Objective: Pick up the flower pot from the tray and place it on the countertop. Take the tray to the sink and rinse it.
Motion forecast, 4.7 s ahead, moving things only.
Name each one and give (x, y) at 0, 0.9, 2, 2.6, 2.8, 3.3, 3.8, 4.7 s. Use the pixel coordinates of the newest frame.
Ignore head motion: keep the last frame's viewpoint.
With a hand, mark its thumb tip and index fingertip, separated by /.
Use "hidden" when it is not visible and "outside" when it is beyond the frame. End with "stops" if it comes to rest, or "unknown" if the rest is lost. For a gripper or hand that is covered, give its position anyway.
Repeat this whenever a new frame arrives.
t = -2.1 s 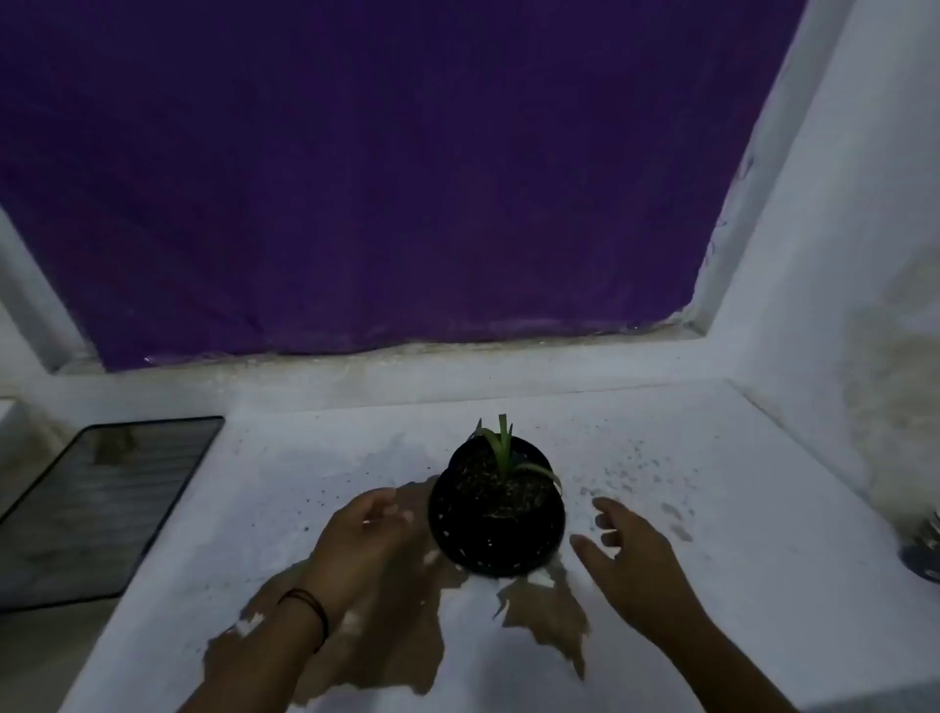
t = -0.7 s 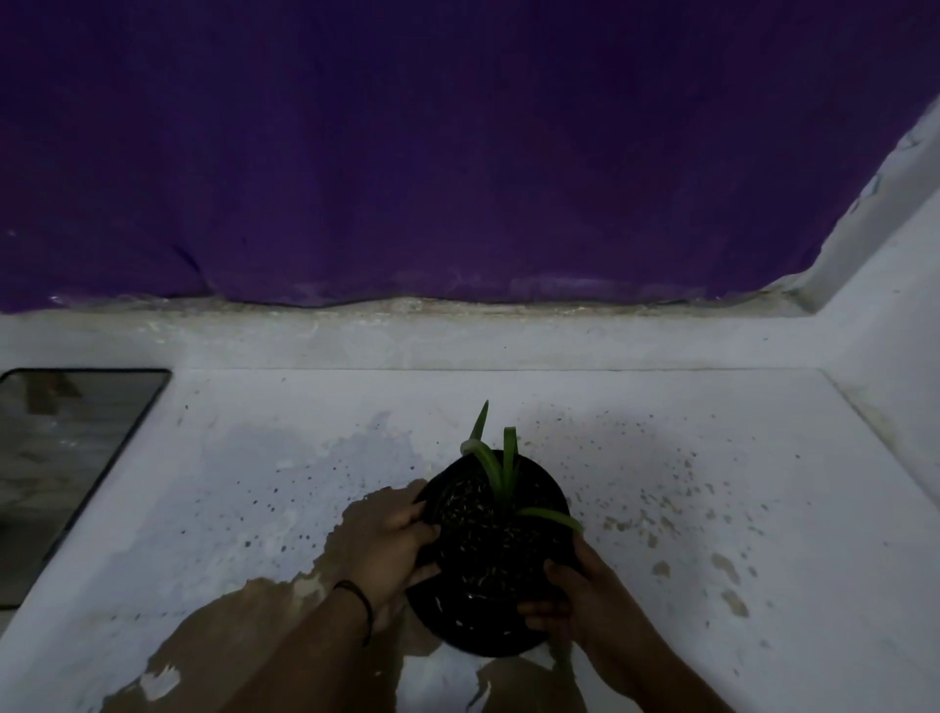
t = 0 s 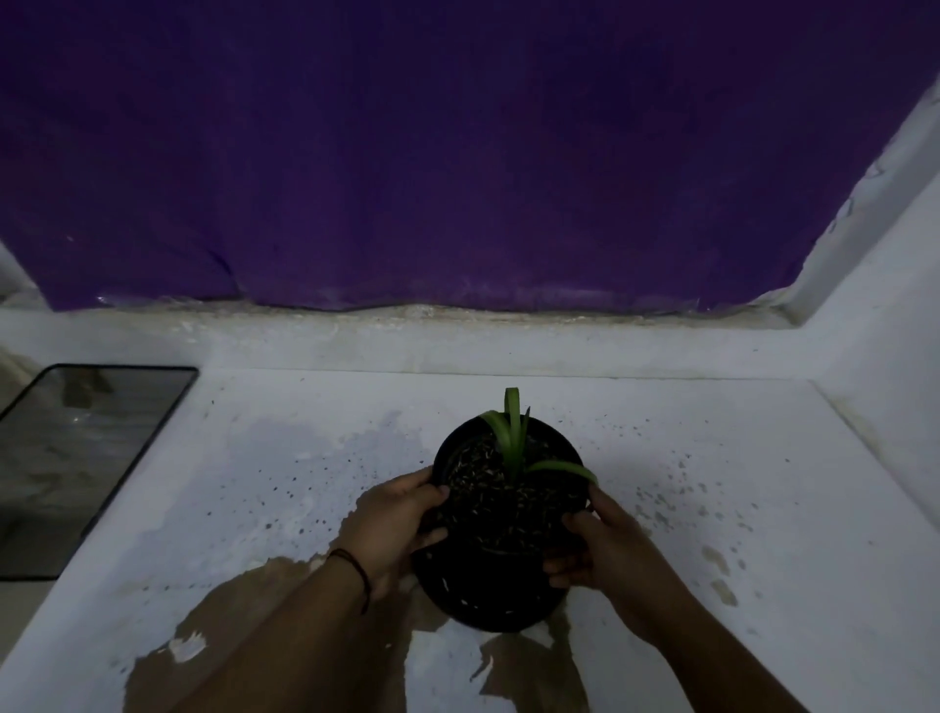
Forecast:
black flower pot with green plant: (508, 485) (463, 424) (415, 391) (417, 401) stops
round black tray: (495, 576) (495, 576) (495, 576) (495, 576) (495, 576) (493, 546) (488, 537) (169, 607)
left hand: (446, 490)/(455, 468) (387, 429)/(403, 410) (377, 405)/(376, 396) (380, 415)/(376, 408) (409, 472)/(407, 472) (416, 540)/(431, 537) (409, 544)/(426, 532) outside
right hand: (565, 516)/(555, 479) (520, 437)/(505, 423) (454, 390)/(452, 372) (470, 399)/(484, 386) (515, 443)/(512, 431) (560, 556)/(560, 556) (557, 557)/(557, 534) (248, 615)/(228, 571)

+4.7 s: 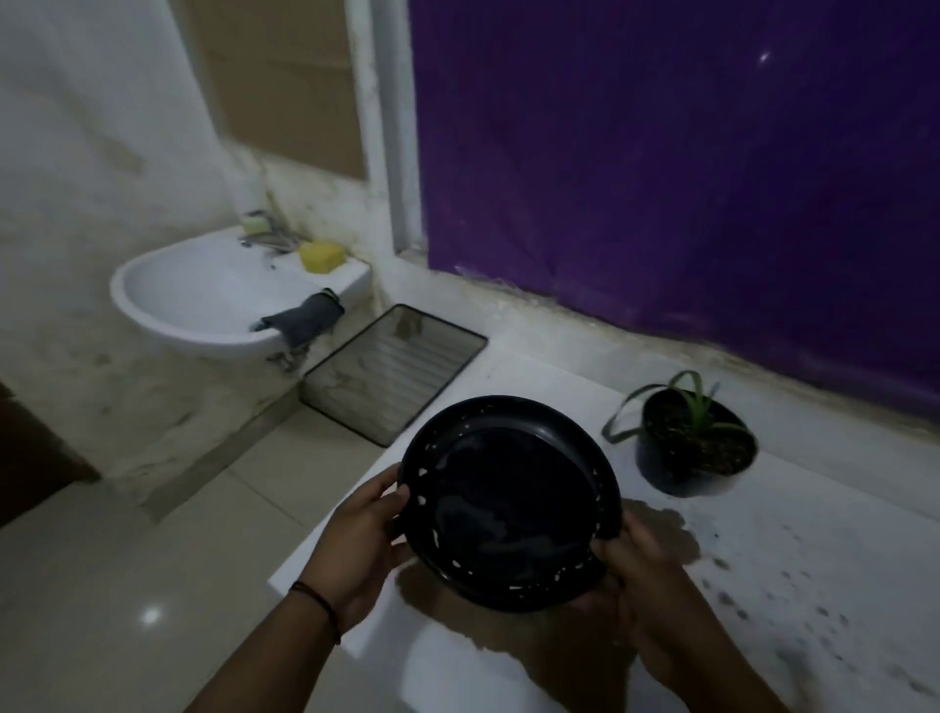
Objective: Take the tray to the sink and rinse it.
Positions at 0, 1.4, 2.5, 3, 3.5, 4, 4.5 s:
round black tray: (508, 503) (137, 312) (235, 304) (258, 311) (267, 313) stops
left hand: (409, 492)/(434, 465) (5, 291)/(31, 278) (172, 282)/(186, 282) (220, 295)/(231, 299) (226, 290)/(245, 288) (227, 283)/(244, 273) (225, 282)/(237, 273)
right hand: (586, 540)/(579, 498) (162, 305)/(163, 283) (226, 288)/(245, 281) (248, 299)/(264, 279) (252, 308)/(264, 285) (259, 309)/(275, 294) (259, 316)/(259, 278)

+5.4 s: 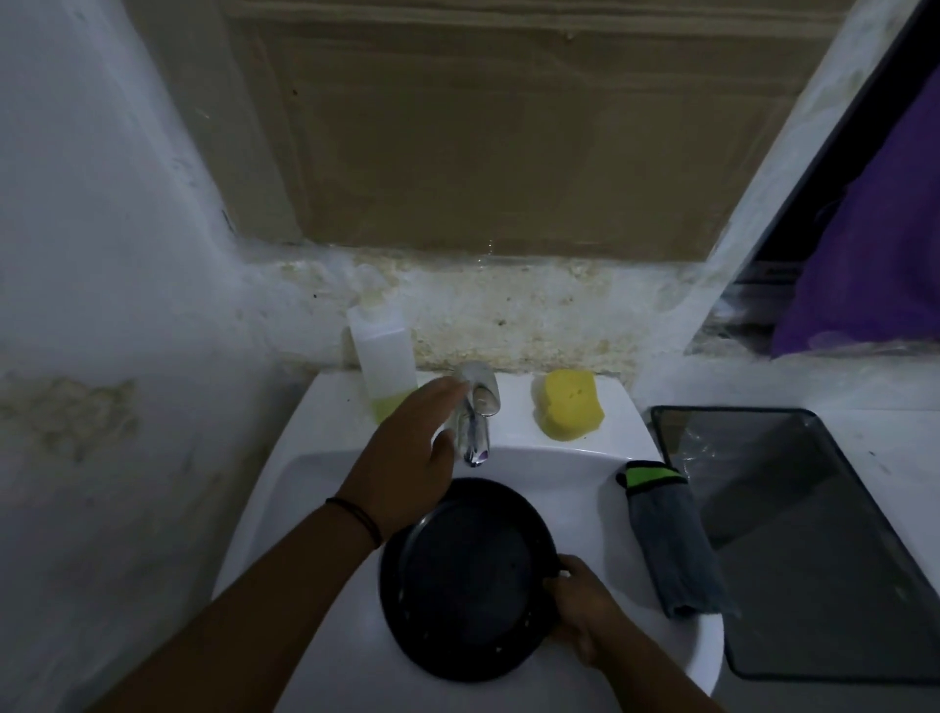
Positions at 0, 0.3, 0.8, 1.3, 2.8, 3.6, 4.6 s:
round black tray: (470, 579) (467, 577) (472, 572) (471, 568) (455, 576) (439, 578) (476, 589)
chrome faucet handle: (479, 390) (480, 392) (485, 404) (479, 374) stops
left hand: (447, 423)/(466, 374) (453, 433)/(490, 390) (500, 422)/(493, 405) (489, 365)/(491, 357) (403, 552)/(404, 551) (409, 595)/(380, 572) (398, 589)/(394, 603)
right hand: (546, 588)/(539, 568) (544, 537)/(524, 520) (539, 512)/(519, 500) (532, 498)/(521, 492) (532, 602)/(517, 565) (512, 626)/(529, 586) (563, 591)/(556, 567)

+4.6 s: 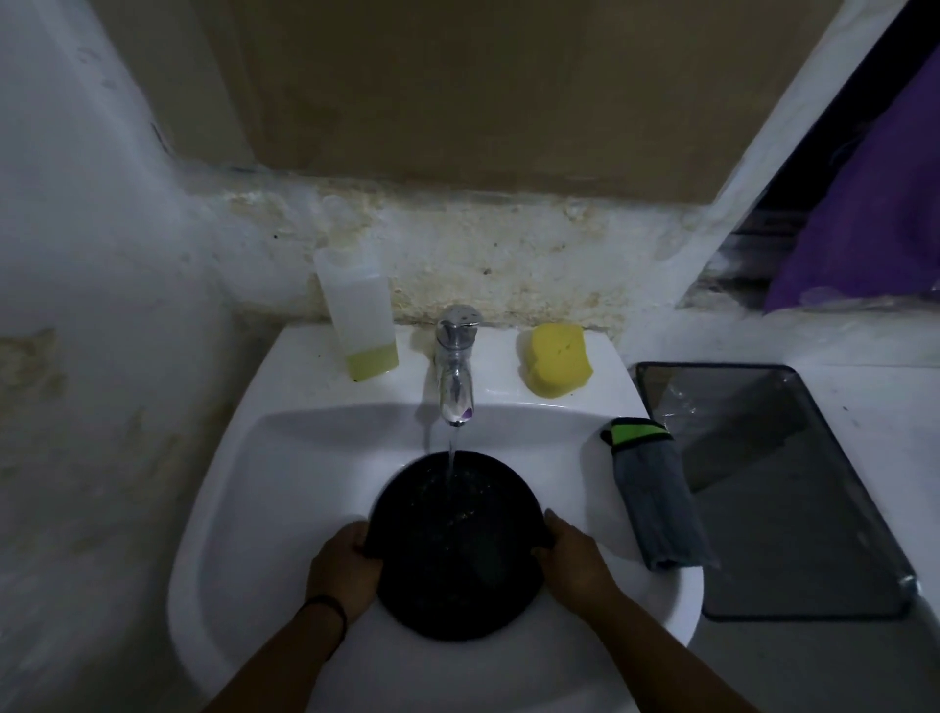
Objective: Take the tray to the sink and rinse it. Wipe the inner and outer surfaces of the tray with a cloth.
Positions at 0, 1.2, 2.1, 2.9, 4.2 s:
round black tray: (457, 545) (441, 523) stops
gray cloth with green trim: (655, 492) (651, 500) (378, 385) (393, 292) (412, 289)
left hand: (377, 549)/(373, 565) (661, 499)/(665, 484) (282, 177)/(296, 179) (347, 184)/(360, 213) (347, 198)/(369, 232)
right hand: (545, 546)/(538, 523) (680, 513)/(680, 495) (373, 353)/(374, 354) (409, 275)/(392, 267) (412, 275)/(415, 264)

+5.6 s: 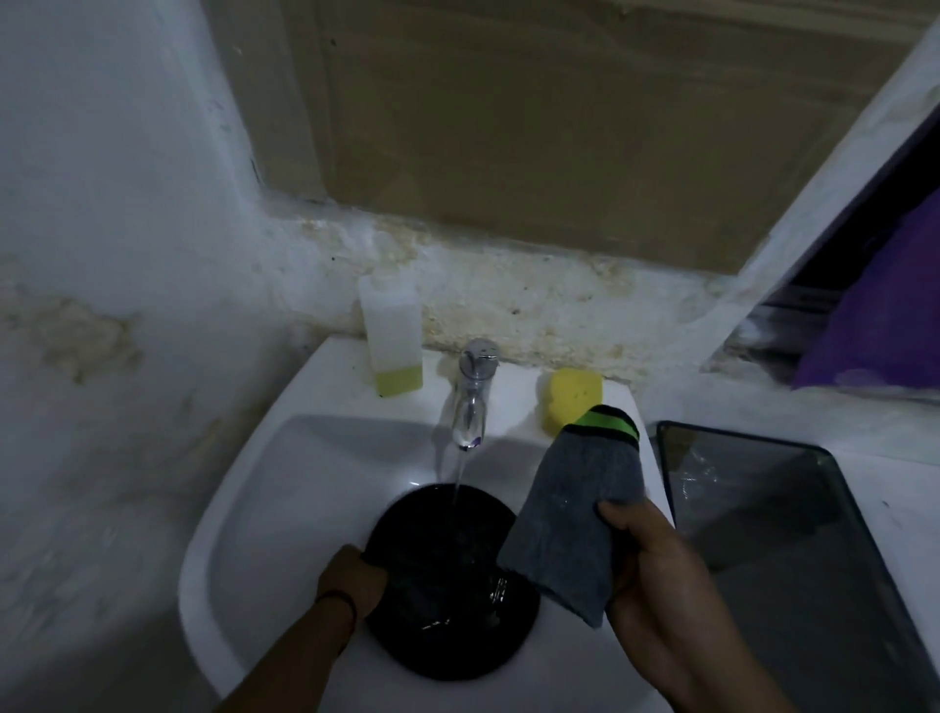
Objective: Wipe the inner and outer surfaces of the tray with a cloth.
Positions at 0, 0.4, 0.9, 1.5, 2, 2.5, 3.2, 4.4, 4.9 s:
round black tray: (451, 582) (390, 594) (283, 577) (326, 566) (335, 577) (255, 547) (219, 529) (223, 503) (266, 483)
gray cloth with green trim: (576, 513) (543, 535) (384, 499) (337, 470) (369, 512) (295, 497) (309, 441) (217, 476) (261, 538)
left hand: (371, 580)/(373, 593) (343, 574)/(348, 565) (261, 530)/(238, 486) (280, 518)/(297, 479) (256, 529)/(307, 500) (222, 516)/(233, 469) (206, 512)/(212, 458) (155, 490)/(206, 444) (162, 449)/(253, 432)
right hand: (592, 503)/(570, 470) (552, 526)/(534, 513) (381, 510)/(385, 457) (342, 512)/(331, 466) (308, 560)/(288, 550) (239, 561)/(221, 528) (302, 465)/(283, 436) (204, 500)/(185, 491) (297, 481)/(300, 434)

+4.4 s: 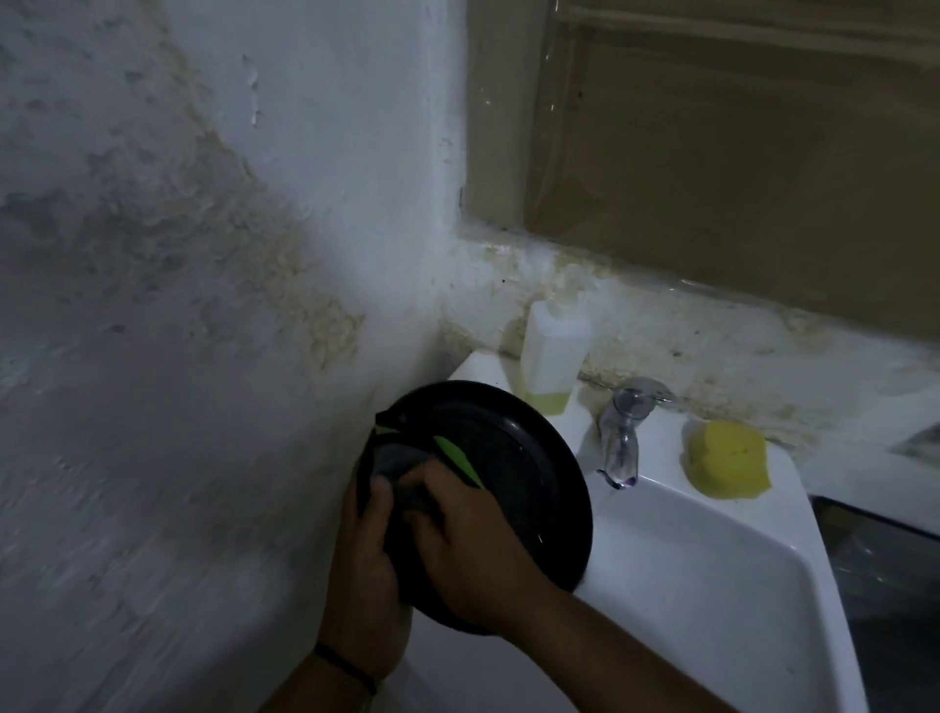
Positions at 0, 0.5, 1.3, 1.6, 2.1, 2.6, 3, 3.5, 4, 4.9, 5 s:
round black tray: (479, 506) (501, 490) (533, 495) (544, 472) (570, 456) (584, 499) (594, 501) (578, 492) (577, 453) (589, 462) (583, 459)
gray cloth with green trim: (419, 470) (463, 538) (499, 500) (513, 482) (511, 488) (513, 470) (577, 522) (548, 484) (585, 547) (598, 474) (615, 465)
left hand: (376, 473)/(403, 439) (376, 437)/(446, 436) (504, 500)/(486, 449) (523, 477)/(486, 438) (555, 495)/(470, 428) (516, 468)/(493, 429) (566, 516)/(561, 501) (532, 460)/(521, 470) (563, 514)/(548, 537) (581, 453)/(574, 483) (615, 467)/(607, 502)
right hand: (409, 490)/(392, 478) (500, 492)/(499, 447) (612, 484)/(602, 446) (617, 494)/(607, 452) (622, 496)/(641, 467) (651, 502)/(643, 468) (654, 554)/(649, 496) (642, 533)/(633, 477) (652, 467)/(649, 438) (662, 507)/(622, 488) (662, 488)/(626, 481)

